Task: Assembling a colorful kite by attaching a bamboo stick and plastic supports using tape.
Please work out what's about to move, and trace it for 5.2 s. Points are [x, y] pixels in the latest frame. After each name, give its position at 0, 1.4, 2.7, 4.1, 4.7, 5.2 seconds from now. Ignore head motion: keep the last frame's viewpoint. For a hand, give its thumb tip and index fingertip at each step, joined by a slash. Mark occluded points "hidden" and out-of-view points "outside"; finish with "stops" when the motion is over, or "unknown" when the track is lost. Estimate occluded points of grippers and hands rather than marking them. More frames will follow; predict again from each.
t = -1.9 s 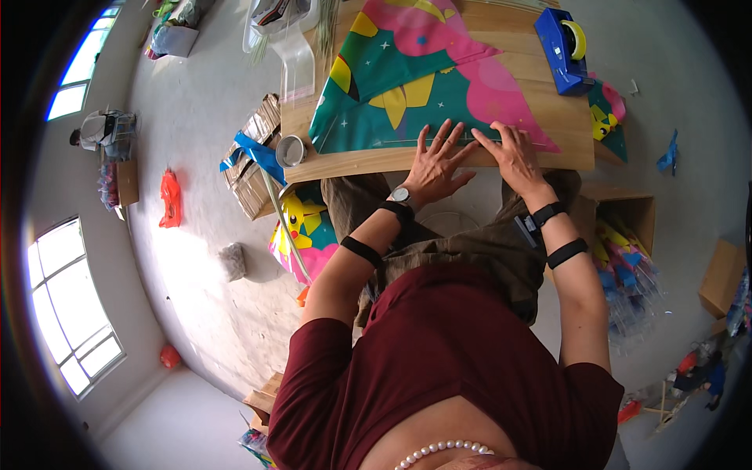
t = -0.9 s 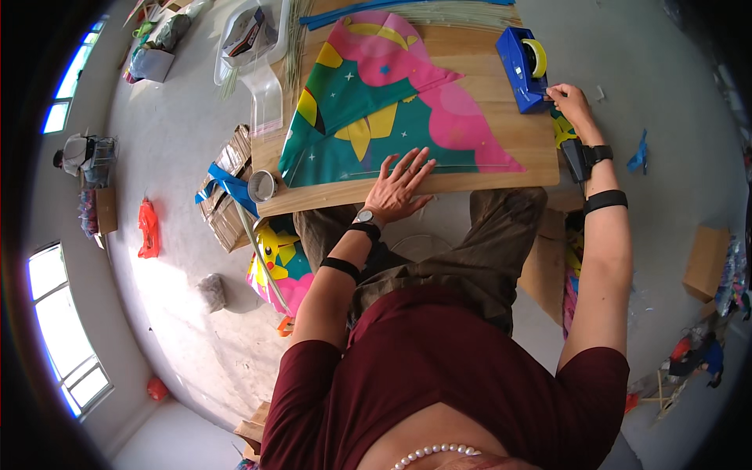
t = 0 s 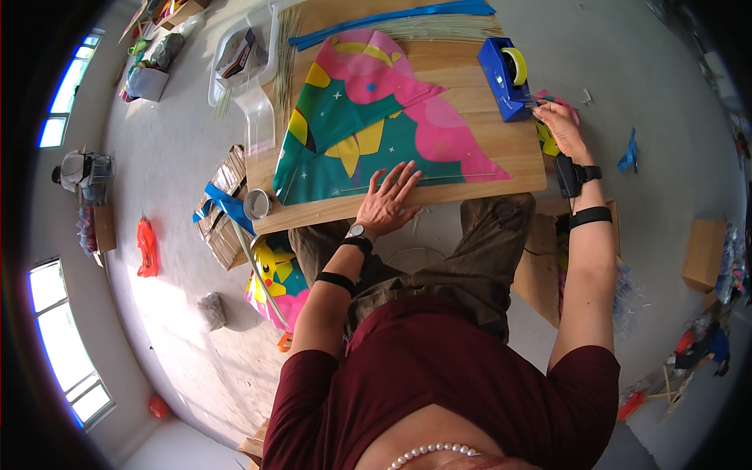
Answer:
piece of clear tape: [532, 107] [423, 169] [413, 178] stops
right hand: [536, 109]/[535, 110] [429, 170]/[427, 167] [444, 186]/[445, 178] [426, 197]/[413, 183] stops

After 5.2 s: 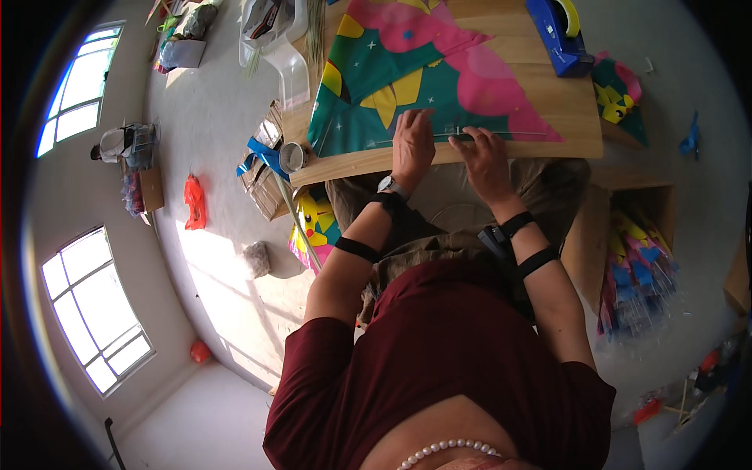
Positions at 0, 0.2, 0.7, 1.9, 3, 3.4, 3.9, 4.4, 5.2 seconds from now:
colorful Pikachu kite: [414, 82] [412, 82] [407, 74] [414, 72] [417, 26] [467, 68] [476, 66] [479, 55] [442, 63]
left hand: [429, 130]/[433, 113] [432, 151]/[452, 128] [424, 144]/[443, 123] [374, 86]/[375, 78] [229, 78]/[228, 73] [309, 59]/[309, 57] [343, 71]/[341, 62] [441, 113]/[437, 84] [423, 124]/[422, 100]
right hand: [469, 153]/[455, 138] [468, 155]/[455, 140] [475, 149]/[457, 137] [470, 153]/[459, 135] [687, 63]/[691, 64] outside outside outside [461, 72]/[465, 75]

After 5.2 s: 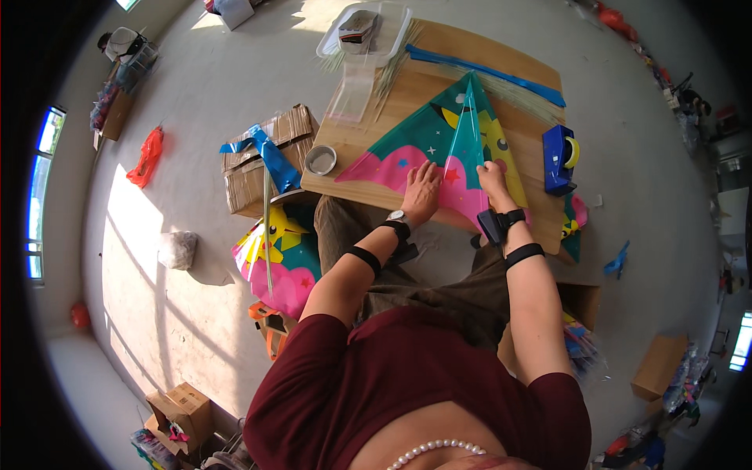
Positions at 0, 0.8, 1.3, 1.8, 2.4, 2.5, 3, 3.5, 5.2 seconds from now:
left hand: [433, 191]/[440, 173] [374, 182]/[371, 165] [325, 172]/[326, 169] [332, 164]/[324, 155] [409, 56]/[415, 51] [408, 57]/[411, 54] [405, 54]/[405, 51] [408, 55]/[405, 55] [414, 50]/[404, 53]
right hand: [475, 164]/[474, 168] [461, 185]/[459, 168] [459, 188]/[457, 168] [458, 190]/[456, 170] [456, 194]/[454, 173] unknown

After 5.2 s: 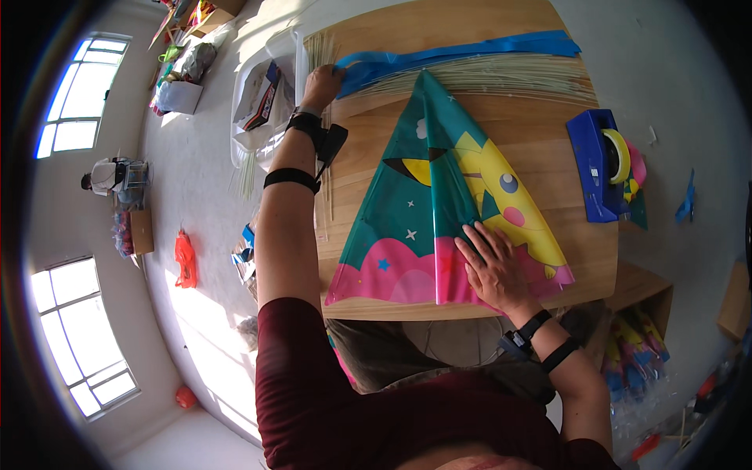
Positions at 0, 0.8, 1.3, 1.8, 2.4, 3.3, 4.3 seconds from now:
colorful Pikachu kite: [447, 206] [449, 205] [451, 204] [452, 204] [462, 214] [429, 281] [429, 281]
blue ribbon tail strips: [452, 51] [451, 52] [451, 52] [438, 56] [524, 18] outside [470, 413]
left hand: [346, 69]/[338, 78] [341, 60]/[332, 64] [343, 58]/[337, 67] [340, 52]/[329, 54] outside outside [476, 374]/[487, 364]

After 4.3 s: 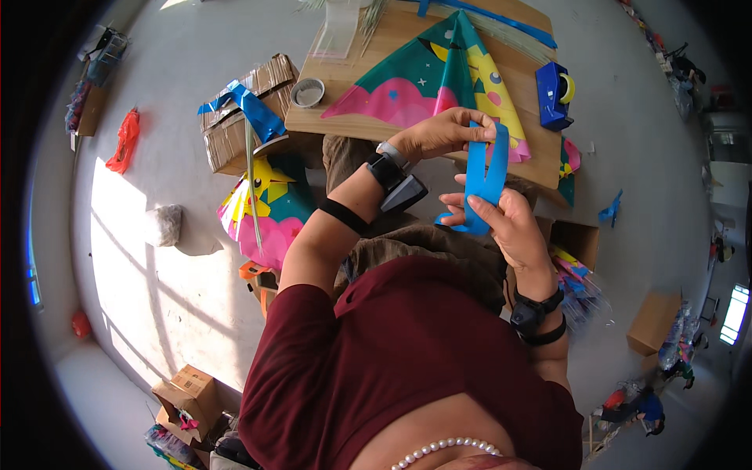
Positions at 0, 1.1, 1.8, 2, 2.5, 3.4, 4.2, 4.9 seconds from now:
blue ribbon tail strips: [484, 179] [474, 188] [503, 187] [508, 190] [550, 209] [520, 191] [477, 180] [480, 183]
left hand: [494, 131]/[496, 138] [467, 174]/[483, 182] [477, 166]/[499, 161] [499, 168]/[516, 156] [559, 203]/[560, 167] [529, 178]/[544, 180] [470, 144]/[491, 149] [459, 150]/[481, 157]
right hand: [473, 196]/[458, 179] [466, 203]/[471, 171] [502, 195]/[485, 177] [514, 204]/[504, 195] [539, 228]/[539, 242] [531, 210]/[502, 224] [470, 202]/[467, 203] [478, 200]/[481, 207]

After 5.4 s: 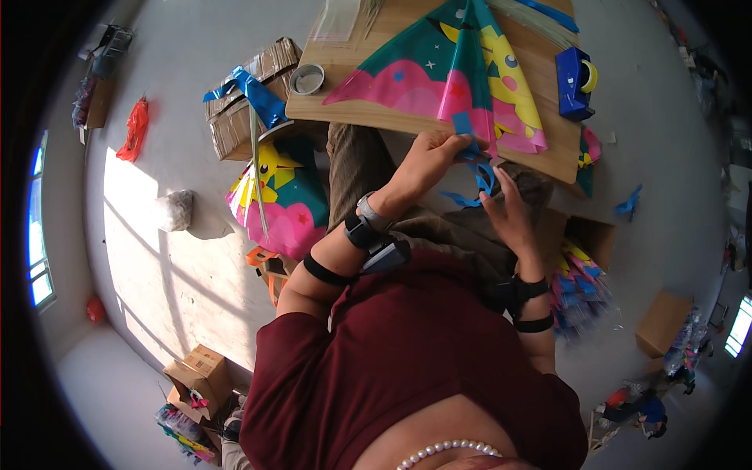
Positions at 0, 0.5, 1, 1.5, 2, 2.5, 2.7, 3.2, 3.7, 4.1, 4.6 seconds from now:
blue ribbon tail strips: [481, 170] [465, 157] [486, 154] [476, 157] [472, 159] [465, 160] [461, 158] [459, 153] stops
left hand: [465, 139]/[481, 148] [466, 150]/[475, 159] [487, 160]/[492, 161] [468, 162]/[469, 157] [459, 150]/[462, 151] [461, 150]/[465, 153] [469, 153]/[469, 156] [465, 146]/[459, 149] [464, 149]/[454, 147] stops
right hand: [483, 192]/[492, 171] [472, 173]/[479, 157] [482, 163]/[481, 159] [483, 161]/[484, 163] [477, 164]/[476, 169] [473, 163]/[470, 162] [467, 164]/[465, 164] [476, 169]/[479, 167] [494, 157]/[497, 144] [490, 155]/[489, 142] [485, 160]/[478, 144]

